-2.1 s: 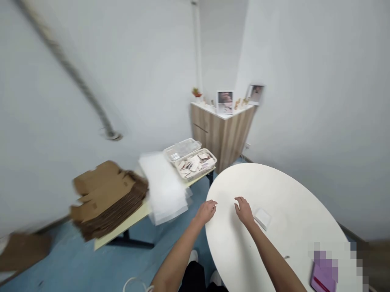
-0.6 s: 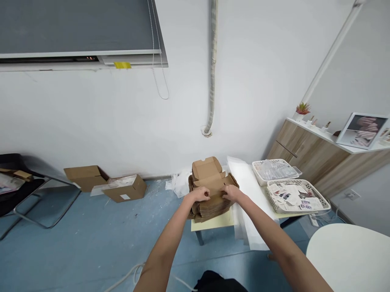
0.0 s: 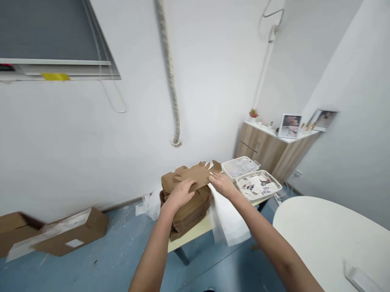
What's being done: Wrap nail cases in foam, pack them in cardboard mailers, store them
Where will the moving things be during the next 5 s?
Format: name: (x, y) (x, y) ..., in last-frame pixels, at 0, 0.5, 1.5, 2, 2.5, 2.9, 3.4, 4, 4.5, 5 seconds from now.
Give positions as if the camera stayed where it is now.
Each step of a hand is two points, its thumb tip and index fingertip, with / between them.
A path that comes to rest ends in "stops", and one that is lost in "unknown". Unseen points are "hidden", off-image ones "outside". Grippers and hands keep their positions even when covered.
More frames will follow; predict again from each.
brown cardboard mailer: (196, 176) (331, 212) (339, 263) (340, 259) (338, 256) (337, 256) (337, 258) (338, 259) (350, 272) (347, 269)
left hand: (192, 191)/(197, 184) (302, 225)/(319, 223) (301, 271)/(313, 276) (314, 273)/(317, 276) (315, 278)/(328, 276) (314, 279)/(324, 280) (312, 280)/(323, 284) (320, 281)/(324, 285) (323, 291)/(339, 270) (318, 289)/(330, 265)
right hand: (212, 179)/(210, 183) (347, 234)/(334, 234) outside outside (337, 279)/(339, 280) (351, 268)/(355, 266) (351, 271)/(356, 272) (348, 270)/(344, 271) (362, 290)/(358, 290) outside

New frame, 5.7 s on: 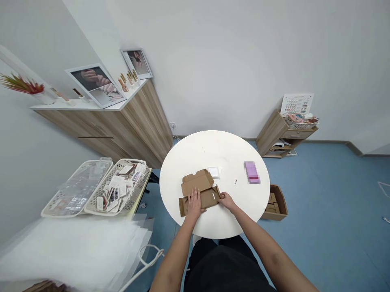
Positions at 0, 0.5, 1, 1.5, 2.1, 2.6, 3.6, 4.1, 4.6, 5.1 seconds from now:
brown cardboard mailer: (200, 191) (199, 191) (198, 190) (199, 190) (198, 193) (200, 192) (193, 188) (189, 186) (189, 186) (203, 183)
white foam-wrapped nail case: (214, 173) (214, 173) (214, 173) (214, 173) (214, 173) (214, 173) (214, 173) (213, 172) (209, 173) (212, 185)
left hand: (204, 209)/(201, 189) (204, 209)/(200, 188) (205, 210)/(200, 188) (205, 210)/(200, 188) (181, 207)/(178, 206) (189, 204)/(191, 205) (197, 203)/(191, 189) (196, 199)/(184, 187) (197, 200)/(184, 187) (211, 200)/(199, 183)
right hand: (219, 200)/(219, 196) (216, 193)/(215, 196) (214, 196)/(215, 196) (206, 206)/(204, 187) (210, 210)/(201, 189) (210, 208)/(200, 189) (203, 205)/(195, 186) (215, 171)/(221, 168) (209, 173)/(212, 170) (212, 184)/(214, 179)

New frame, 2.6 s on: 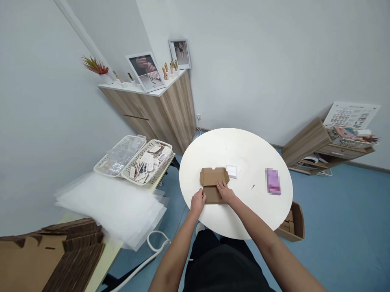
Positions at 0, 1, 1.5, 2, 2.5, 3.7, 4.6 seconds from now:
brown cardboard mailer: (214, 186) (209, 180) (205, 177) (205, 178) (219, 178) (228, 180) (232, 194)
white foam-wrapped nail case: (232, 171) (232, 171) (230, 170) (226, 170) (227, 182) (227, 195) (227, 195)
left hand: (202, 194)/(204, 196) (210, 195)/(207, 180) (209, 191)/(201, 177) (210, 193)/(200, 177) (223, 196)/(215, 177) (216, 169)/(214, 164) (219, 194)/(222, 184)
right hand: (221, 203)/(215, 183) (215, 199)/(210, 179) (232, 170)/(239, 168) (227, 170)/(230, 168) (228, 181)/(230, 177) unknown

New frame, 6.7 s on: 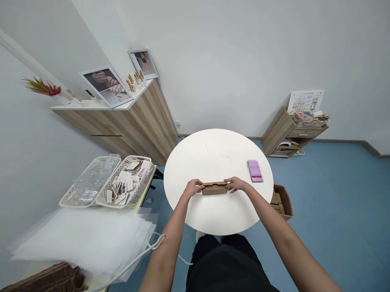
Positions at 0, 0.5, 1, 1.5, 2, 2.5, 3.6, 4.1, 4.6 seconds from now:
brown cardboard mailer: (214, 188) (215, 190) (216, 191) (280, 196) (328, 210) (291, 191) (285, 195) (314, 210) hidden
left hand: (205, 186)/(203, 185) (204, 195)/(205, 186) (205, 195)/(208, 184) (261, 196)/(268, 189) (312, 209)/(323, 207) (284, 203)/(287, 196) (286, 200)/(286, 196) (266, 217)/(263, 207) (219, 270)/(215, 255)
right hand: (224, 188)/(223, 181) (228, 193)/(222, 183) (229, 196)/(223, 188) (287, 206)/(282, 192) (339, 210)/(330, 211) (294, 195)/(293, 196) (288, 199)/(284, 194) (291, 200)/(284, 198) (245, 227)/(238, 223)

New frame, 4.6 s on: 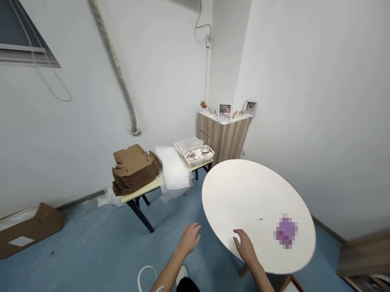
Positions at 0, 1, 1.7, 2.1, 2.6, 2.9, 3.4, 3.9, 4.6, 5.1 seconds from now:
clear plastic nail case: hidden hidden (190, 140) (193, 139) (186, 141) (201, 149) (225, 172) (229, 182) (225, 188) (225, 188)
left hand: (198, 235)/(202, 227) (164, 167)/(167, 166) (176, 153)/(178, 150) (176, 151)/(178, 148) (185, 140)/(184, 139) (198, 144)/(203, 148) (225, 167)/(230, 173) (227, 177)/(228, 188) (211, 170)/(212, 170) (190, 162)/(189, 156)
right hand: (236, 237)/(232, 231) (183, 164)/(182, 165) (187, 141)/(187, 140) (191, 139)/(190, 139) (187, 141)/(186, 138) (198, 149)/(199, 144) (223, 174)/(226, 167) (234, 180)/(231, 183) (233, 185)/(234, 185) (197, 156)/(198, 155)

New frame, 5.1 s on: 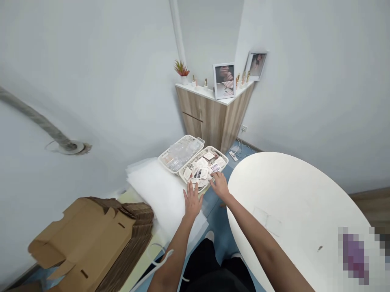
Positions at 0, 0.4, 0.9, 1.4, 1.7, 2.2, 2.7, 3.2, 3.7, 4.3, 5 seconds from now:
clear plastic nail case: (267, 221) (267, 221) (267, 221) (267, 221) (267, 221) (266, 215) (275, 219) (274, 222) (276, 212) stops
press-on nail card: hidden (191, 170) (189, 172) (256, 188) (278, 219) (275, 220) (276, 222) (274, 223) (276, 212) stops
left hand: (202, 193)/(198, 182) (199, 196)/(194, 183) (198, 195)/(196, 184) (231, 198)/(233, 189) (250, 217)/(254, 206) (251, 211)/(253, 206) (267, 210)/(270, 208) (262, 238)/(272, 229) (259, 229)/(267, 219) (193, 223)/(194, 214) (182, 226)/(180, 215)
right hand: (211, 179)/(210, 175) (190, 178)/(186, 173) (191, 169)/(190, 170) (258, 187)/(258, 185) (284, 216)/(279, 210) (276, 218)/(272, 212) (280, 230)/(276, 219) (275, 245)/(269, 226) (273, 235)/(270, 218) (234, 207)/(230, 199) (187, 221)/(183, 215)

